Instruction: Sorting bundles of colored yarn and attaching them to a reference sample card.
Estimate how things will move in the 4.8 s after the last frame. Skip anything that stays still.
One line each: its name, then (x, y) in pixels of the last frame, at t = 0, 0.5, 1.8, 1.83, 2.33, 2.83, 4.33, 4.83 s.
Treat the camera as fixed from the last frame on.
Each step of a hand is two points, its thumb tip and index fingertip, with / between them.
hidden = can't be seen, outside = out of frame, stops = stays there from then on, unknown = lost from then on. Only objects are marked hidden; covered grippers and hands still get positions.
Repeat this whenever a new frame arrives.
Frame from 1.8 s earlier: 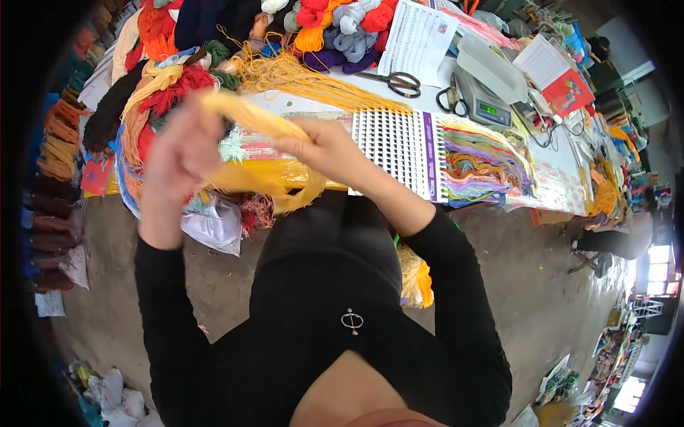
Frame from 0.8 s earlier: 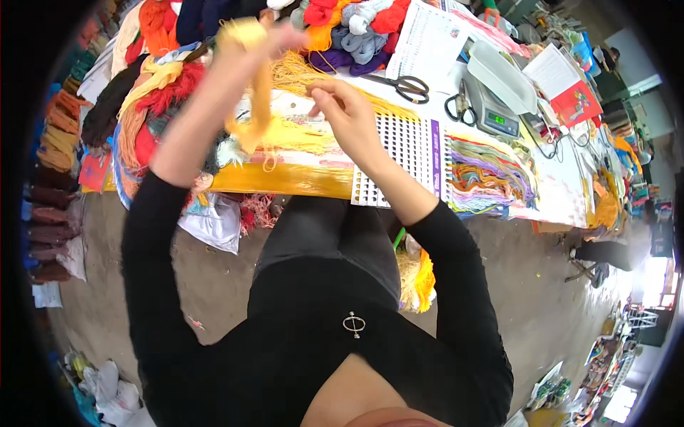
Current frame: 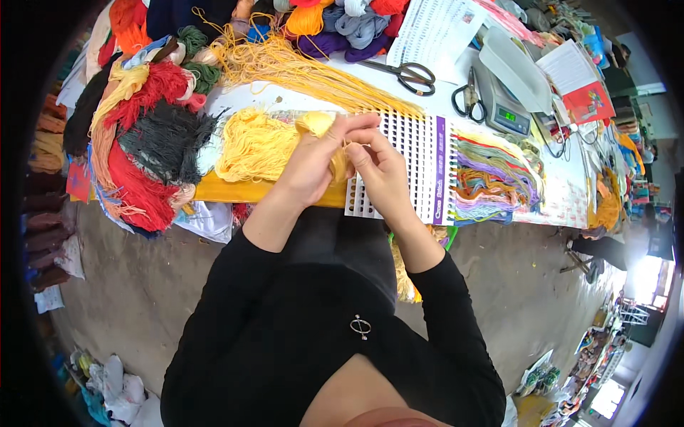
thick yellow yarn bundle: (269, 142) (268, 140) (272, 145) (272, 145) (272, 147) (186, 129) (253, 131) (251, 131)
thin bunch of yellow yarn strands: hidden (355, 146) (356, 143) (357, 142) (405, 139) (534, 181) (431, 151) (423, 149)
left hand: (336, 114)/(372, 122) (318, 106)/(357, 112) (338, 128)/(373, 128) (336, 127)/(371, 126) (208, 89)/(220, 107) unknown
right hand: (352, 146)/(347, 145) (382, 144)/(372, 153) (350, 150)/(346, 149) (353, 149)/(349, 148) (496, 138)/(481, 135) (610, 188)/(610, 184) (368, 119)/(375, 115) (367, 116)/(372, 110)

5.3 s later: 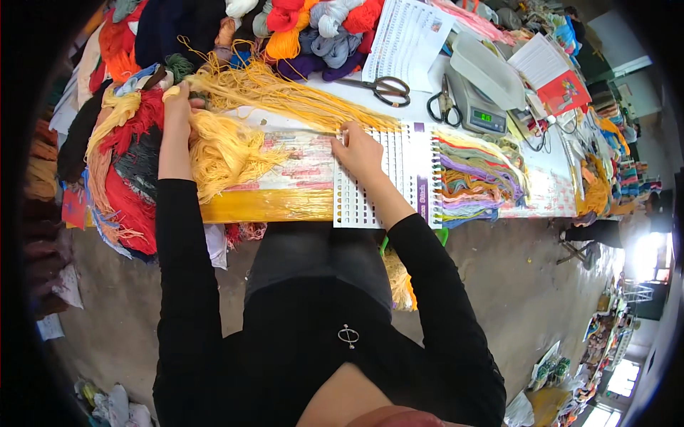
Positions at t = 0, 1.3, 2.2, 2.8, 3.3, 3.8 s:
thick yellow yarn bundle: (219, 147) (231, 157) (240, 160) (229, 154) (214, 171) (206, 177)
thin bunch of yellow yarn strands: hidden (325, 159) (328, 150) (316, 159) (374, 130) (513, 152)
left hand: (193, 82)/(201, 86) (287, 115)/(323, 117) (309, 124)/(345, 134) (276, 112)/(307, 124) (90, 135)/(91, 146) (117, 112)/(128, 98)
right hand: (335, 141)/(346, 130) (356, 148)/(348, 159) (322, 157)/(321, 159) (337, 166)/(337, 176) (567, 145)/(564, 145) (549, 130)/(545, 122)

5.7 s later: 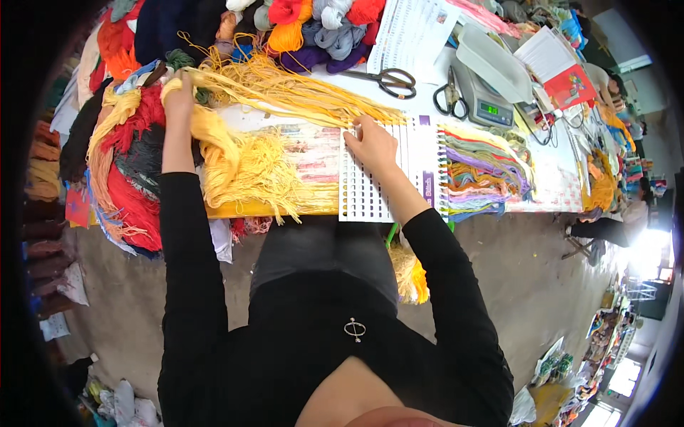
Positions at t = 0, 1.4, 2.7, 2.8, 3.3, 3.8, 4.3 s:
thick yellow yarn bundle: (233, 160) (245, 156) (213, 165) (205, 143) (256, 149) (274, 161) (275, 156)
thin bunch of yellow yarn strands: hidden (336, 145) (522, 148) (500, 149) (443, 152) (421, 146) (346, 121)
left hand: (196, 74)/(199, 84) (300, 103)/(337, 107) (147, 87)/(162, 73) (265, 86)/(286, 86) (360, 124)/(362, 126) (326, 90)/(332, 92) (293, 90)/(297, 94)
right hand: (351, 134)/(360, 125) (363, 144)/(359, 152) (553, 126)/(551, 120) (465, 118)/(466, 110) (372, 124)/(373, 131) (372, 128)/(379, 125) (359, 135)/(370, 126)

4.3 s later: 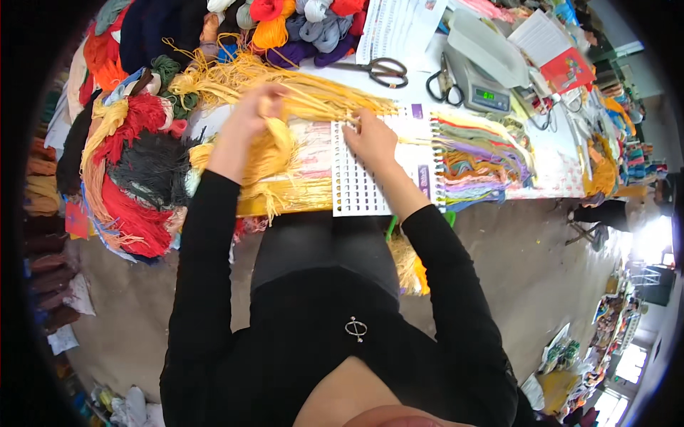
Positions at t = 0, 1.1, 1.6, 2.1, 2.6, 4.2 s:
thick yellow yarn bundle: (267, 155) (254, 154) (252, 152) (251, 152) (250, 148) (193, 161)
thin bunch of yellow yarn strands: hidden (345, 135) (344, 141) (346, 141) (335, 146) (543, 207)
left hand: (280, 87)/(285, 91) (333, 113)/(365, 117) (315, 108)/(354, 111) (316, 110)/(354, 113) (313, 107)/(350, 119) (79, 111)/(84, 105)
right hand: (351, 128)/(361, 118) (342, 142)/(340, 144) (365, 143)/(360, 151) (367, 144)/(362, 152) (357, 158)/(356, 161) (627, 175)/(624, 170)

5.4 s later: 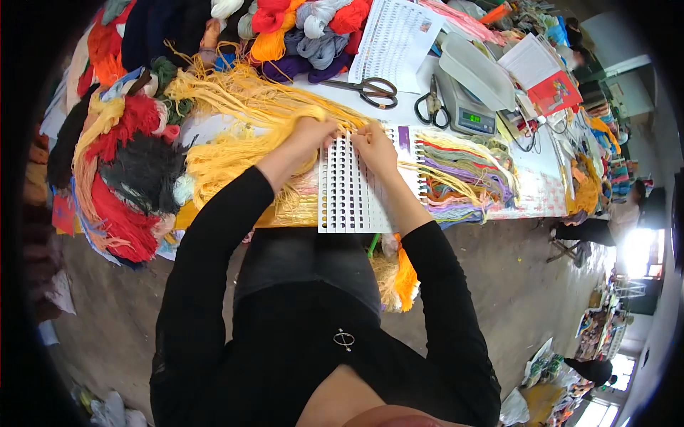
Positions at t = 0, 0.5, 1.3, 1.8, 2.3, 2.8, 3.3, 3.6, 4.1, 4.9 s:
thick yellow yarn bundle: (237, 158) (233, 162) (241, 170) (251, 161) (248, 166) stops
thin bunch of yellow yarn strands: (422, 171) (408, 162) (292, 120) hidden hidden hidden hidden hidden hidden hidden
thin bunch of yellow yarn strands: hidden hidden hidden (330, 138) (333, 144) (337, 152) (333, 156) (335, 153) (333, 151) (336, 157)
left hand: (334, 128)/(335, 134) (330, 108)/(344, 90) (219, 83)/(232, 94) (303, 136)/(330, 145) (322, 130)/(357, 135) (306, 123)/(344, 125) (309, 124)/(349, 128) (303, 123)/(345, 128) stops
right hand: (357, 135)/(363, 135) (359, 137)/(363, 132) (347, 140)/(353, 133) (383, 119)/(342, 115) (328, 160)/(326, 162) (365, 155)/(356, 163) (347, 167)/(342, 170) (360, 162)/(353, 173) (358, 163)/(353, 171) (365, 162)/(357, 171)

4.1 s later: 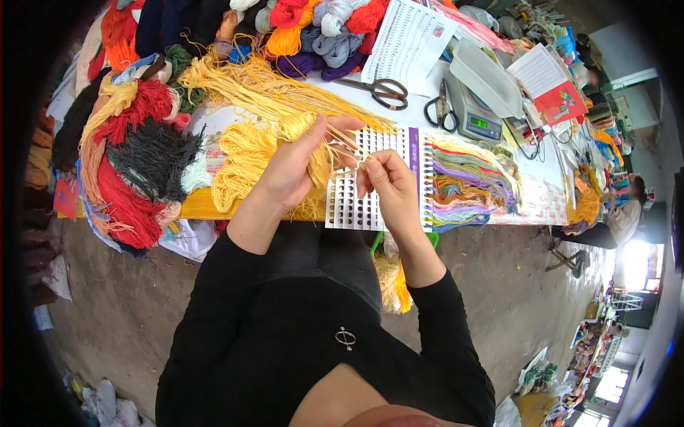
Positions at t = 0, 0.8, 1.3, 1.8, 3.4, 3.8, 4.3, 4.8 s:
thick yellow yarn bundle: (259, 153) (259, 153) (259, 152) (259, 152) (175, 141) (248, 168) (254, 157) (244, 155)
thin bunch of yellow yarn strands: (347, 147) (351, 153) (342, 160) (357, 157) (495, 157) (456, 167) (445, 167) (418, 160)
left hand: (319, 116)/(356, 124) (320, 118)/(357, 127) (316, 118)/(355, 129) (322, 124)/(360, 140) (227, 84)/(253, 81) (358, 126)/(363, 137) (366, 135)/(370, 139) (327, 93)/(344, 87)
right hand: (371, 161)/(365, 168) (378, 159)/(369, 169) (357, 173)/(355, 182) (374, 167)/(368, 175) (495, 128)/(495, 121) (380, 133)/(378, 140) (372, 131)/(374, 139) (379, 137)/(385, 134)

